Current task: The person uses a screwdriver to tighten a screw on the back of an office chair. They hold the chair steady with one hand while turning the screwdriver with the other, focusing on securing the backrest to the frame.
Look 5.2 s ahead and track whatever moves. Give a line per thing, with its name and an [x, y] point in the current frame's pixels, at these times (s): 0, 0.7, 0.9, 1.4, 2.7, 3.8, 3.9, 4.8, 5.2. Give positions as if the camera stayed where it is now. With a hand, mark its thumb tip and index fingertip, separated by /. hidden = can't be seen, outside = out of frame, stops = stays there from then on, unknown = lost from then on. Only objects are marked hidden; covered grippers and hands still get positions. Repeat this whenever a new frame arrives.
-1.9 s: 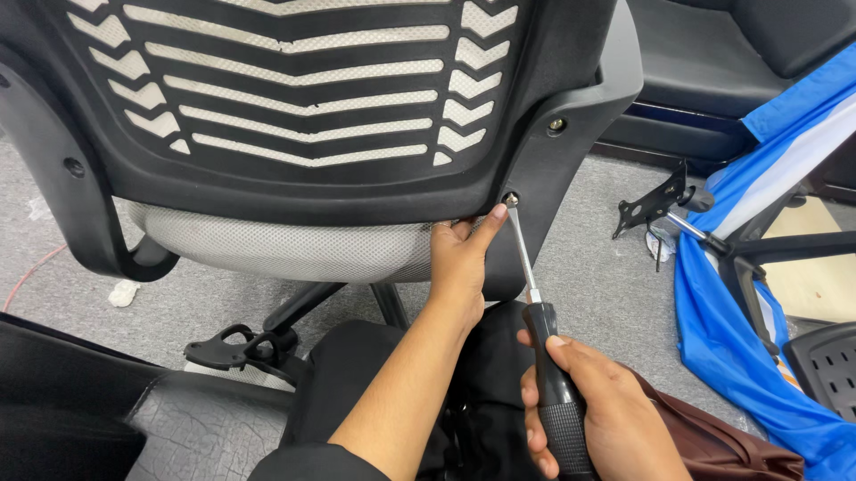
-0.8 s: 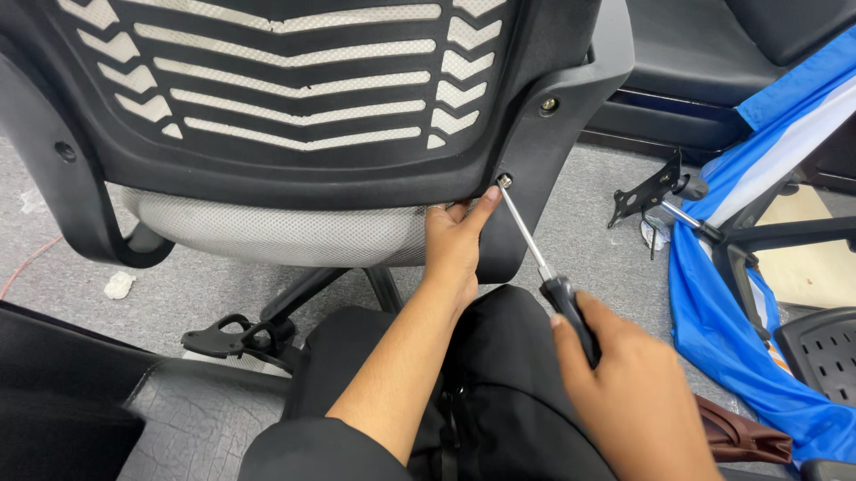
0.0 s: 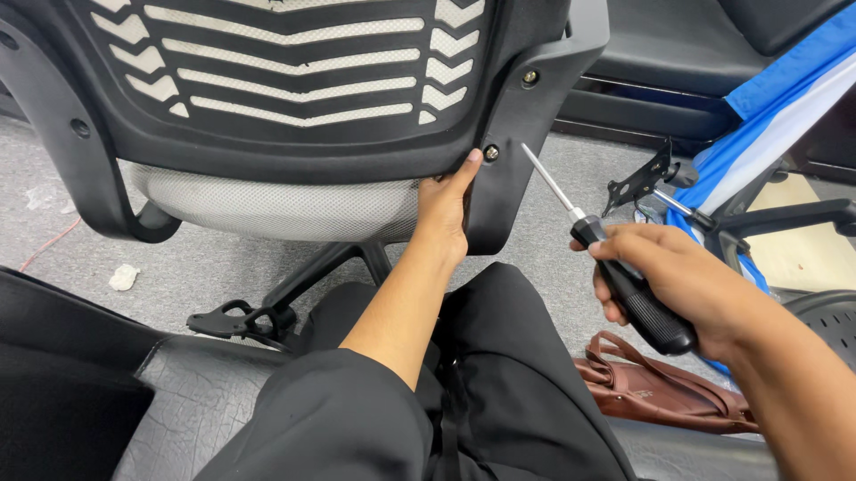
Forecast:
black-handled screwdriver: [602, 250] [560, 256] [562, 256] [564, 256] [534, 257] [541, 252] stops
left hand: [480, 153]/[480, 152] [485, 158]/[479, 153] [454, 143]/[465, 156] [464, 147]/[478, 163] [487, 161]/[473, 158] [490, 166]/[468, 168] stops
right hand: [591, 244]/[588, 263] [545, 268]/[548, 259] [546, 270]/[554, 261] [548, 268]/[552, 262] [519, 260]/[524, 283] [521, 249]/[528, 283] [524, 255]/[545, 294] [532, 241]/[531, 260] [530, 242]/[510, 239]

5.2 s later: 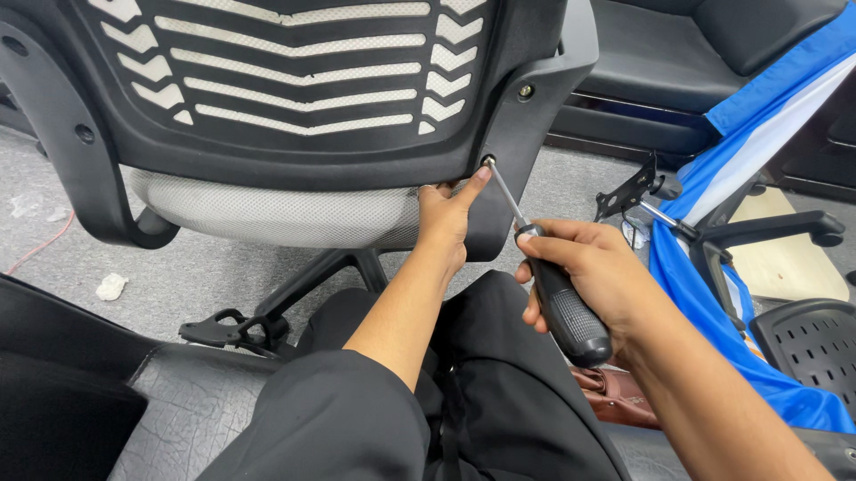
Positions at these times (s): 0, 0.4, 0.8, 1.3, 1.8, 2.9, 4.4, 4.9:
black-handled screwdriver: [538, 254] [533, 247] [534, 253] [524, 251] [506, 256] [527, 261] [534, 251] [531, 253]
right hand: [527, 242]/[508, 240] [515, 255]/[524, 219] [521, 260]/[520, 217] [513, 256]/[514, 227] [492, 257]/[501, 225] [519, 276]/[523, 230] [518, 249]/[520, 274] [516, 264]/[521, 277]

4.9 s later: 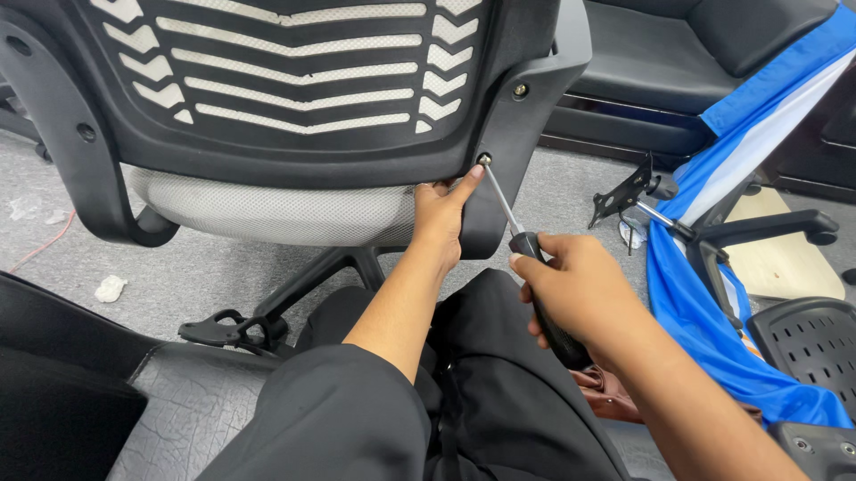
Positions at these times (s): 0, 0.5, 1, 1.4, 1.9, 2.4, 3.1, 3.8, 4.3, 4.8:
black-handled screwdriver: [528, 251] [524, 251] [519, 249] [530, 247] [525, 258] [506, 262] [502, 261] [524, 251] [535, 243] [537, 241]
right hand: [514, 262]/[518, 275] [536, 256]/[512, 271] [531, 252]/[513, 263] [523, 251]/[514, 262] [522, 279]/[537, 233] [496, 292]/[498, 261] [489, 285]/[481, 261] [531, 299]/[540, 246] [541, 276]/[533, 240] [541, 272]/[536, 222]

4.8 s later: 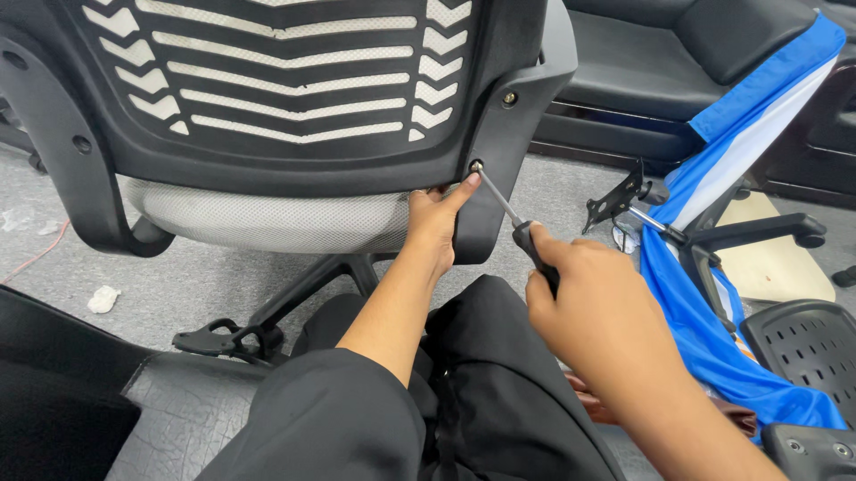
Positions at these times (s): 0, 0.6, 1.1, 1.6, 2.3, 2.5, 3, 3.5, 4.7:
black-handled screwdriver: [530, 242] [528, 251] [538, 233] [528, 234] [504, 252] [500, 252] [495, 248] [490, 246] [499, 248]
right hand: [534, 272]/[529, 223] [537, 274]/[527, 258] [557, 232]/[539, 226] [545, 278]/[534, 231] [505, 276]/[499, 290] [508, 270]/[491, 289] [515, 263]/[486, 278] [507, 261]/[481, 280] [490, 263]/[494, 271]

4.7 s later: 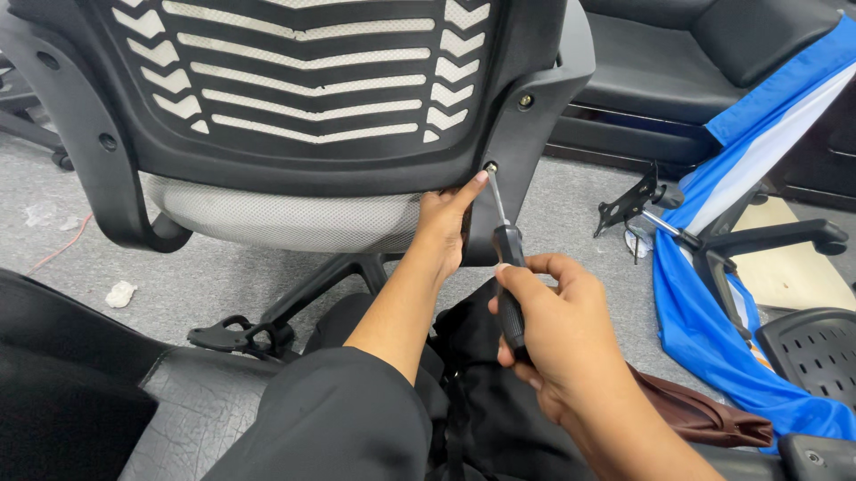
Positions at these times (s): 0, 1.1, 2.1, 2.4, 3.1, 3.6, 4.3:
black-handled screwdriver: [511, 251] [523, 256] [521, 248] [536, 249] stops
right hand: [502, 266]/[506, 274] [525, 294]/[528, 266] [527, 297]/[539, 248] [542, 293]/[560, 258] [552, 280]/[545, 263] [551, 276]/[549, 264] [531, 270]/[547, 255]

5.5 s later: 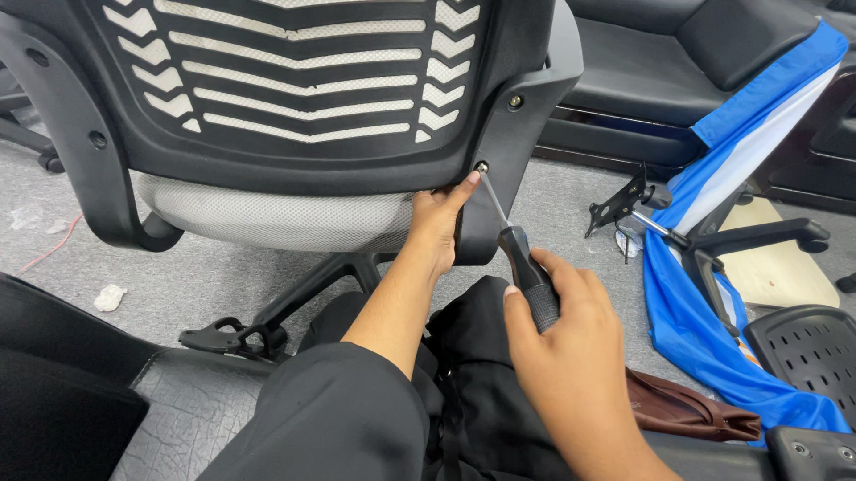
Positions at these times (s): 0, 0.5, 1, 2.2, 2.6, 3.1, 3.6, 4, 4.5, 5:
black-handled screwdriver: [518, 251] [553, 233] [548, 247] [504, 245] [511, 250] [527, 246] [520, 251] [518, 252] [523, 248] [514, 237]
right hand: [516, 295]/[540, 256] [571, 286]/[566, 231] [570, 303]/[576, 251] [523, 264]/[501, 282] [513, 268]/[501, 283] [525, 283]/[538, 233] [516, 279]/[501, 263] [516, 283]/[499, 267] [516, 276]/[506, 269] [532, 295]/[537, 243]

